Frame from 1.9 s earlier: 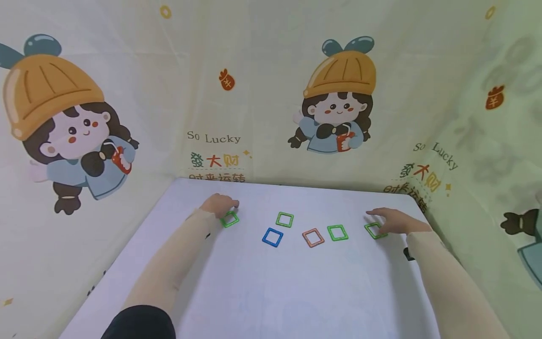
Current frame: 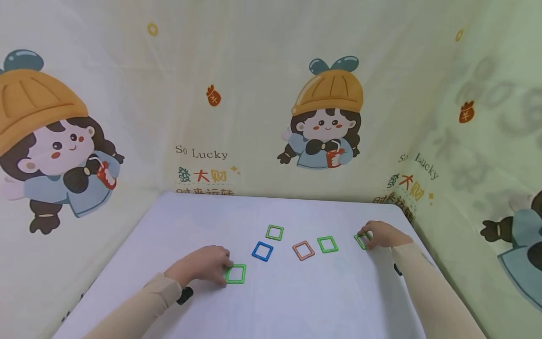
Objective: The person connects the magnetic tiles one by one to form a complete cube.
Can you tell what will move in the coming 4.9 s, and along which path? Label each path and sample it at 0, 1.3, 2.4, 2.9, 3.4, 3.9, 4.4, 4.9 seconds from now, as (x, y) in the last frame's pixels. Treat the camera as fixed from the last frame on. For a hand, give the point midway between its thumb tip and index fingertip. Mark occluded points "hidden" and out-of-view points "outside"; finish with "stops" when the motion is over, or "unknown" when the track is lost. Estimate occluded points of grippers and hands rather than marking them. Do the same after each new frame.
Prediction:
green square magnetic tile: (235, 274) (284, 285) stops
green and red square magnetic tile: (364, 241) (362, 243) (364, 244) (357, 242) (338, 245) (315, 268) (300, 278) (294, 282)
left hand: (227, 280) (277, 288) stops
right hand: (366, 245) (365, 249) (366, 243) (359, 246) (340, 250) (317, 271) (301, 280) (296, 283)

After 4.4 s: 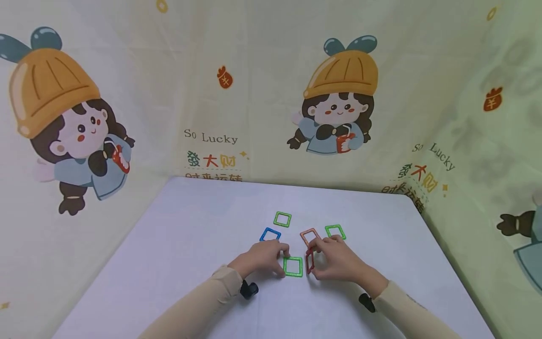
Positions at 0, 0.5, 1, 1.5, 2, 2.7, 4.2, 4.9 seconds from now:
blue and purple square magnetic tile: (270, 236) (270, 236) (270, 236) (270, 236) (273, 238) (273, 237) (283, 237) (290, 245)
left hand: (286, 272) (285, 272) (286, 272) (288, 265) (274, 249) (274, 248) (278, 238) (285, 244)

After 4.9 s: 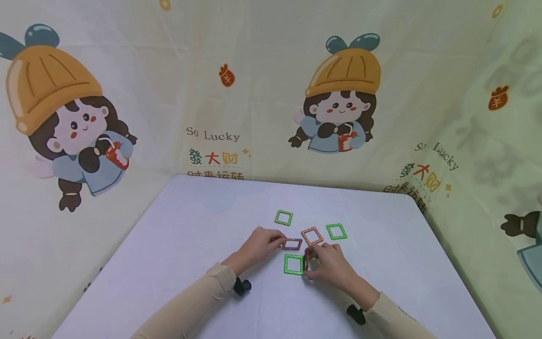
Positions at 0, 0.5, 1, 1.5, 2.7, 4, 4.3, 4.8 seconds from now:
green and red square magnetic tile: (306, 263) (305, 263) (305, 262) (304, 263) (303, 266) (297, 268) (296, 267) (292, 266)
blue and purple square magnetic tile: (291, 244) (294, 249) (294, 250) (294, 250) (298, 252) stops
green and red square magnetic tile: (284, 218) (284, 218) (284, 218) (284, 218) (281, 219) (270, 222) (272, 224) (280, 234)
left hand: (286, 243) (287, 248) (290, 251) (289, 251) (276, 227) (270, 223) (271, 223) (280, 233)
right hand: (305, 269) (305, 269) (304, 269) (305, 251) (308, 261) (305, 269) stops

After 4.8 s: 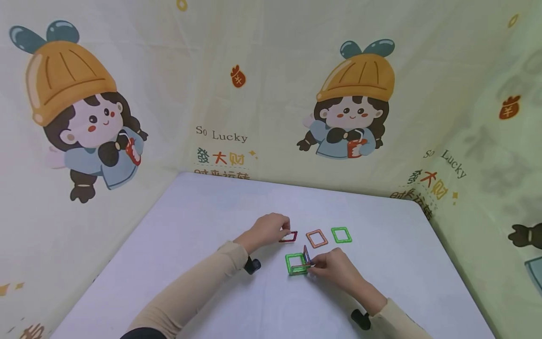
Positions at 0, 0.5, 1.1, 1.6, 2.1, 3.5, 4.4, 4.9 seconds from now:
green and red square magnetic tile: (288, 236) (293, 244) (295, 247) (300, 249) (300, 249) (313, 252) stops
orange and blue square magnetic tile: (317, 238) (317, 238) (317, 238) (317, 238) (317, 238) (278, 226) (278, 223) (282, 220)
left hand: (288, 236) (293, 243) (296, 246) (301, 247) (303, 244) (277, 229) (275, 227) (279, 220)
right hand: (309, 272) (307, 271) (307, 271) (314, 260) (308, 255) (315, 269) stops

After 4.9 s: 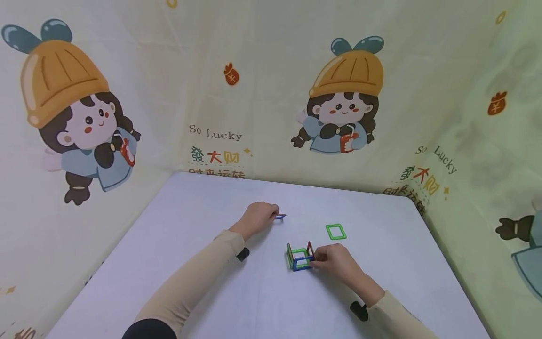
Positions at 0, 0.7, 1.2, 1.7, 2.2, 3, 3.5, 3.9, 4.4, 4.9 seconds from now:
orange and blue square magnetic tile: (278, 218) (286, 226) (294, 234) (296, 237) (299, 241) stops
green square magnetic tile: (336, 232) (336, 232) (336, 232) (336, 232) (336, 232) (336, 232) (336, 232) (336, 231) (337, 232) (343, 257)
left hand: (275, 218) (285, 224) (294, 233) (296, 235) (299, 239) (298, 244) (293, 261) stops
right hand: (313, 269) (312, 269) (314, 271) (312, 270) (313, 269) (313, 271) (315, 268) (339, 231) (342, 233) (348, 265)

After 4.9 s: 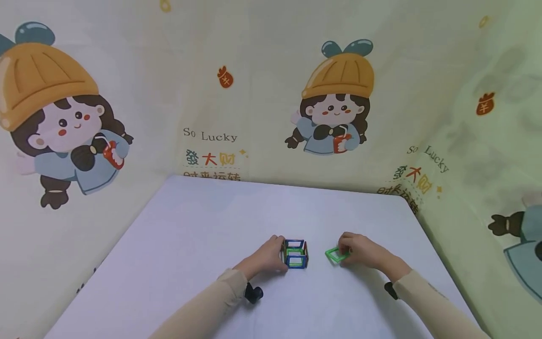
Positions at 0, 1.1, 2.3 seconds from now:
green square magnetic tile: (337, 255) (340, 231) (296, 250)
right hand: (342, 263) (343, 237) (298, 254)

